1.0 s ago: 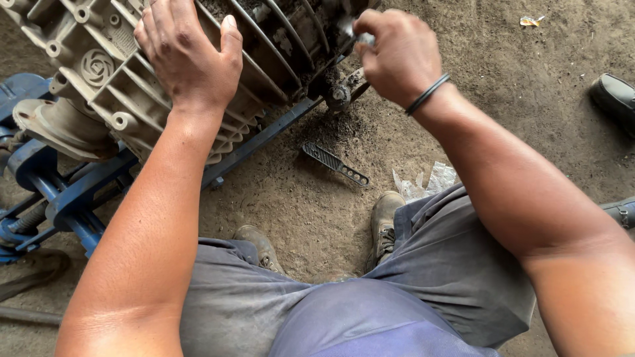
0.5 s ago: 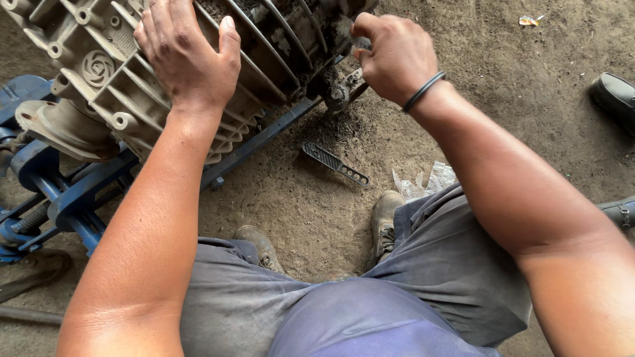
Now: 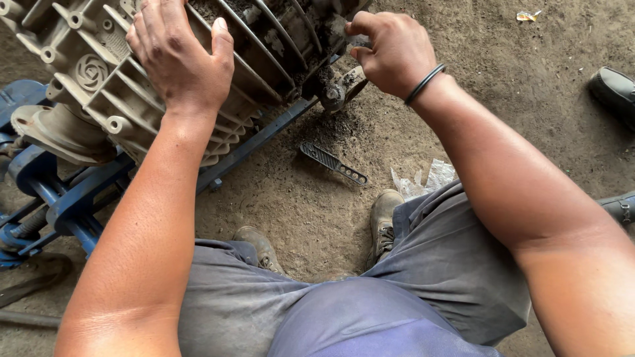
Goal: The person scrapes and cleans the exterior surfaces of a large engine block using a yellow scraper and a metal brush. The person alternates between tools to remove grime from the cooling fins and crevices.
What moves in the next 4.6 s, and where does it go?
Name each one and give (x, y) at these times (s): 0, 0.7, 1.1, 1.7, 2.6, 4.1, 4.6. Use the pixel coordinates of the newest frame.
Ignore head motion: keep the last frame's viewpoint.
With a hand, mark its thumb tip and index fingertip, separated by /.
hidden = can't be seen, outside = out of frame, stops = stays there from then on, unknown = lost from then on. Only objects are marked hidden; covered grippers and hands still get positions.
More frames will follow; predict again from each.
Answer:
yellow-handled scraper: (361, 43) (363, 34) (359, 41) (364, 24) (359, 37) (380, 95) (356, 83)
left hand: (212, 34)/outside (211, 31)/outside (210, 29)/outside (205, 31)/(173, 2) (210, 23)/outside stops
right hand: (354, 46)/(354, 36) (354, 40)/(352, 31) (352, 41)/(349, 31) (359, 36)/(355, 19) (345, 40)/(343, 27) (344, 52)/(339, 44) (348, 69)/(340, 59)

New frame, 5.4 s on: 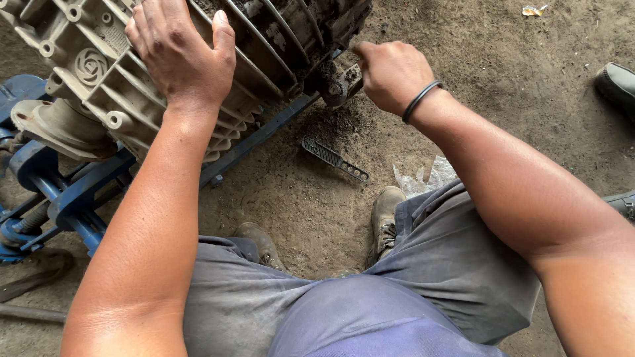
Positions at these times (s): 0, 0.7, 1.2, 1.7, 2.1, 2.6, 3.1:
yellow-handled scraper: (372, 73) (390, 97) (385, 78) (375, 75) (383, 95) (382, 71) (377, 91)
right hand: (364, 56)/(362, 55) (357, 59)/(349, 51) (361, 55)/(354, 45) (366, 51)/(359, 51) (348, 61)/(341, 60) (370, 76)/(366, 71) (377, 90)/(359, 80)

